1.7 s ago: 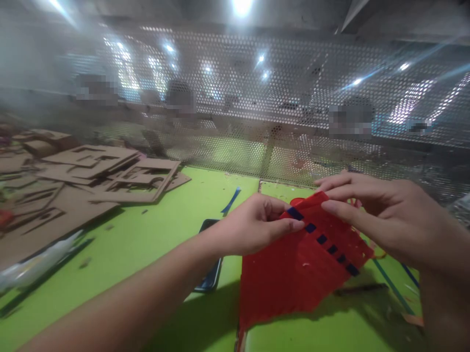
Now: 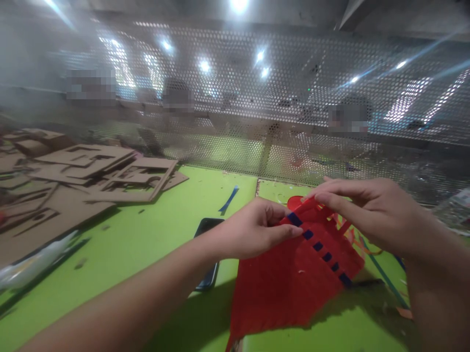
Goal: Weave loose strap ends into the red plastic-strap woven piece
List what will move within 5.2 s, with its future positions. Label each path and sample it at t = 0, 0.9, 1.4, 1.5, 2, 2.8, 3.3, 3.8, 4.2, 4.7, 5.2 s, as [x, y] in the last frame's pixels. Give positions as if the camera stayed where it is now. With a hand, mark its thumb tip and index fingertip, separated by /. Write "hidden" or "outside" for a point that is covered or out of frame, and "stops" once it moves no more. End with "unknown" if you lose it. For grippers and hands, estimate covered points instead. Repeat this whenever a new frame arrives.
red woven strap piece with blue stripe: [290, 270] [287, 274] [292, 279] [293, 280] [292, 281] [306, 248] [308, 251] [308, 233] [309, 227] [303, 241] [293, 264]
left hand: [312, 237]/[303, 243] [315, 244]/[302, 250] [316, 257]/[303, 258] [315, 257]/[303, 257] [316, 261]/[302, 260] [296, 247]/[311, 248] [296, 248]/[315, 245] [298, 233]/[312, 228] [291, 222]/[312, 213] [294, 231]/[311, 228] [300, 232]/[304, 241]
right hand: [317, 200]/[308, 207] [321, 207]/[307, 205] [325, 214]/[314, 215] [325, 214]/[316, 215] [321, 219]/[316, 217] [339, 239]/[345, 218] [338, 235]/[342, 223] [334, 244]/[340, 223] [335, 246]/[332, 222] [333, 230]/[327, 212] [327, 221]/[320, 211]

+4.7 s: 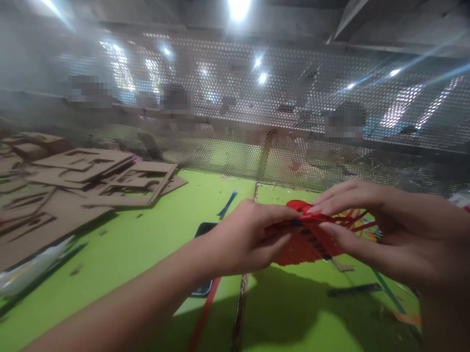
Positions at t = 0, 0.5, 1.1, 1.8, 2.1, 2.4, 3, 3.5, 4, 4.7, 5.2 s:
red woven strap piece with blue stripe: [299, 245] [289, 268] [287, 254] [288, 258] [288, 258] [289, 258] [288, 256] [287, 257] [288, 258] [291, 259] [293, 268]
left hand: [290, 235]/[307, 233] [296, 237]/[300, 246] [296, 237]/[300, 241] [298, 233]/[296, 243] [303, 238]/[297, 243] [303, 237]/[297, 244] [297, 235]/[299, 243] [295, 231]/[299, 239] [297, 232]/[299, 241] [301, 234]/[298, 245] [303, 236]/[302, 242]
right hand: [327, 234]/[321, 217] [321, 226]/[314, 217] [312, 216]/[316, 217] [321, 210]/[307, 200] [319, 212]/[309, 203] [318, 209]/[308, 203] [305, 217]/[303, 216] [319, 207]/[306, 197] [315, 212]/[309, 204] [304, 216]/[299, 215] [305, 211]/[303, 206]

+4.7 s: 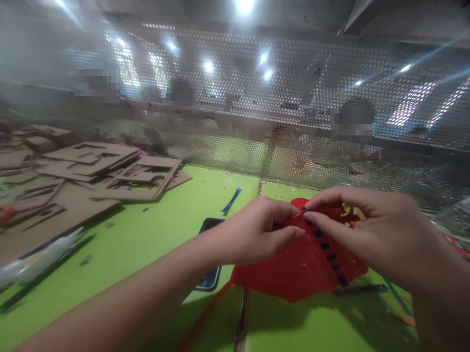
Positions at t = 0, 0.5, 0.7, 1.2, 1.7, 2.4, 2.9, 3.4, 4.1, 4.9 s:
red woven strap piece with blue stripe: [297, 258] [300, 267] [295, 255] [298, 257] [296, 258] [297, 260] [295, 260] [298, 267] [295, 269] [293, 263]
left hand: [308, 233]/[305, 244] [311, 235]/[309, 241] [306, 228]/[306, 233] [309, 236]/[308, 238] [310, 230]/[309, 232] [304, 220]/[313, 234] [307, 224]/[307, 238] [307, 225]/[309, 242] [313, 239]/[320, 242] [304, 229]/[312, 237]
right hand: [312, 215]/[306, 214] [313, 210]/[311, 205] [327, 194]/[316, 193] [322, 205]/[323, 200] [321, 205]/[324, 201] [318, 211]/[320, 206] [320, 204]/[320, 204] [323, 201]/[321, 201] [319, 208]/[314, 201] [319, 199]/[313, 205]

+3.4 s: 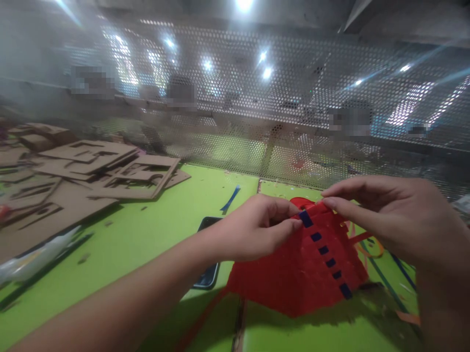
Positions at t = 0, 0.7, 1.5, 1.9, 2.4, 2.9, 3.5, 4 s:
red woven strap piece with blue stripe: [297, 265] [294, 267] [292, 261] [293, 260] [296, 260] [284, 266] [287, 262] [290, 253]
left hand: [306, 223]/[308, 240] [312, 237]/[319, 240] [303, 227]/[311, 235] [304, 223]/[311, 231] [307, 226]/[311, 233] [310, 217]/[299, 230] [303, 210]/[299, 221] [306, 207]/[306, 213]
right hand: [322, 199]/[321, 199] [319, 206]/[313, 200] [319, 197]/[312, 204] [322, 204]/[310, 206] [322, 210]/[315, 208] [322, 198]/[312, 191] [328, 205]/[335, 202] [323, 196]/[325, 170]

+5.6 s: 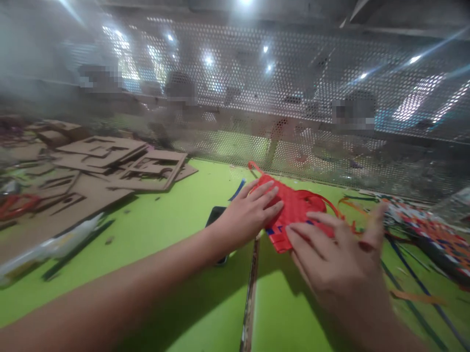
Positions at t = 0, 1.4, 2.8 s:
red woven strap piece with blue stripe: [292, 212] [279, 235] [277, 236]
left hand: [271, 216]/[282, 205] [264, 273]/[270, 258] [269, 284]/[265, 270]
right hand: [288, 239]/[282, 227] [284, 291]/[277, 281] [286, 284]/[280, 290]

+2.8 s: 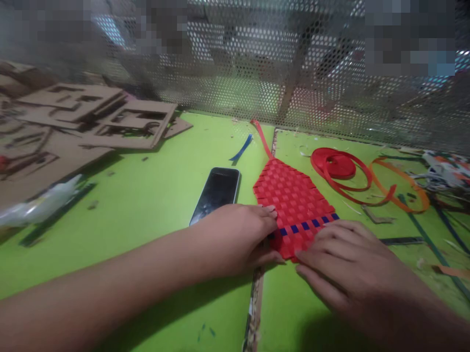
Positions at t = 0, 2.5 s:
left hand: [281, 257]/[275, 240] [284, 240]/[292, 234]
right hand: [303, 260]/[294, 264] [312, 244]/[303, 241]

